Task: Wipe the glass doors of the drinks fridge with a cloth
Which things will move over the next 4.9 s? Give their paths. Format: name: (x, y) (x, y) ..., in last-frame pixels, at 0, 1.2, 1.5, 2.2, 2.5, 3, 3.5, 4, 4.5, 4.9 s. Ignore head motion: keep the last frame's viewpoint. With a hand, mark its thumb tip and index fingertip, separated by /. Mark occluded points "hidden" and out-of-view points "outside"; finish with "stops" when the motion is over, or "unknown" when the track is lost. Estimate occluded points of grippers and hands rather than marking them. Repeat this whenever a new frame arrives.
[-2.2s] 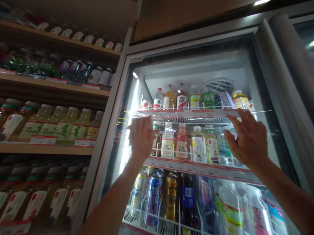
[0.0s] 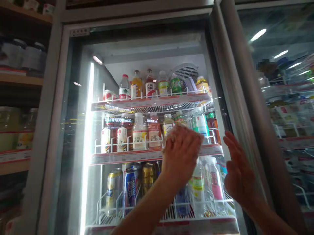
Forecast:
pale cleaning cloth: (184, 137) (139, 145) (108, 144) (71, 154) (86, 153) (84, 174) (108, 169) (61, 176) (132, 182) (138, 212)
left hand: (203, 162)/(207, 145) (155, 164)/(155, 146) (139, 161)/(135, 143) (106, 161)/(97, 145) (108, 164)/(104, 148) (110, 178)/(98, 164) (121, 179)/(115, 161) (100, 176)/(87, 162) (129, 198)/(127, 180) (137, 227)/(138, 205)
right hand: (227, 163)/(225, 141) (197, 187)/(193, 169) (186, 180)/(181, 163) (172, 176)/(165, 158) (166, 171)/(159, 155) (165, 172)/(156, 157) (155, 174)/(146, 159) (173, 161)/(167, 145) (165, 177)/(157, 159) (171, 189)/(161, 171)

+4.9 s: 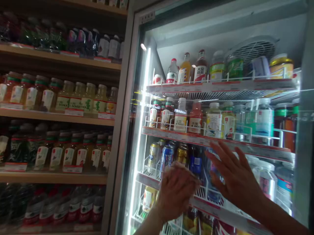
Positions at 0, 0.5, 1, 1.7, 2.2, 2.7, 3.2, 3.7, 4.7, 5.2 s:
pale cleaning cloth: (180, 175) (160, 118) (217, 116) (214, 107) (191, 101) (188, 124) (148, 144) (138, 162) (147, 153) (156, 173)
left hand: (177, 184)/(182, 170) (183, 135)/(179, 120) (216, 127)/(221, 111) (227, 121)/(231, 106) (189, 107)/(189, 94) (188, 135)/(190, 120) (165, 158)/(163, 143) (151, 174)/(147, 161) (169, 169)/(165, 155) (175, 189)/(172, 175)
right hand: (215, 169)/(209, 151) (230, 162)/(229, 143) (255, 138)/(264, 116) (259, 123)/(268, 101) (223, 123)/(223, 106) (204, 127)/(204, 109) (194, 154)/(190, 137) (200, 170)/(194, 153) (224, 198)/(219, 177) (248, 222)/(245, 197)

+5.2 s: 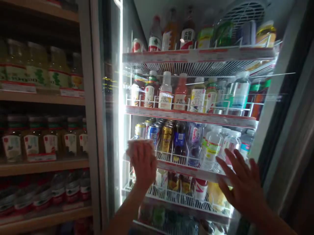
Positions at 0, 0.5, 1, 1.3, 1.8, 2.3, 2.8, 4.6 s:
pale cleaning cloth: (140, 149) (198, 161) (171, 156) (186, 159) (142, 157) (124, 158) (167, 133) (162, 105)
left hand: (159, 161)/(155, 149) (194, 170)/(198, 156) (181, 166)/(180, 154) (182, 168)/(184, 154) (158, 168)/(155, 157) (142, 167)/(137, 155) (165, 142)/(168, 127) (189, 120)/(182, 105)
right hand: (217, 175)/(218, 158) (225, 180)/(224, 163) (220, 186)/(216, 169) (219, 183)/(217, 167) (201, 184)/(195, 168) (195, 173)/(189, 158) (198, 151)/(197, 134) unknown

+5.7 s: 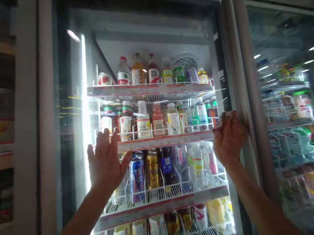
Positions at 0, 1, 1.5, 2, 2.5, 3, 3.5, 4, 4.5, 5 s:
pale cleaning cloth: (229, 122) (213, 158) (214, 169) (177, 192) (197, 141) (121, 153) (182, 113) (199, 122) (172, 132) (168, 151)
left hand: (129, 152)/(115, 132) (134, 163)/(122, 144) (129, 176)/(124, 160) (126, 182)/(123, 166) (111, 185)/(105, 170) (88, 184)/(79, 168) (96, 159)/(87, 141) (126, 150)/(119, 132) (129, 152)/(122, 134) (130, 166)/(124, 147)
right hand: (203, 133)/(210, 118) (194, 174)/(193, 160) (203, 184)/(204, 172) (184, 200)/(173, 190) (177, 162)/(177, 147) (133, 160)/(123, 146) (160, 132)/(158, 116) (189, 135)/(190, 119) (166, 146)/(159, 132) (171, 162)/(167, 147)

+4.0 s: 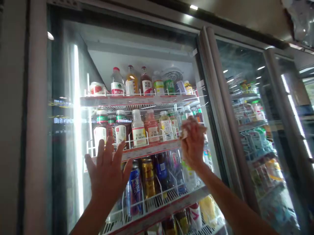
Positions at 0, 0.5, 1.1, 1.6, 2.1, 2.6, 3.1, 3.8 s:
pale cleaning cloth: (192, 129) (170, 138) (168, 156) (203, 157) (175, 184) (126, 171) (93, 199) (164, 182)
left hand: (128, 158)/(123, 141) (131, 160)/(126, 143) (132, 174)/(127, 156) (136, 187)/(132, 169) (128, 218)/(125, 199) outside/(73, 229) outside outside/(105, 233)
right hand: (185, 140)/(185, 126) (165, 151)/(159, 139) (170, 166)/(167, 152) (189, 175)/(188, 164) (175, 202)/(168, 189) (125, 195)/(107, 185) outside (159, 234)/(147, 220)

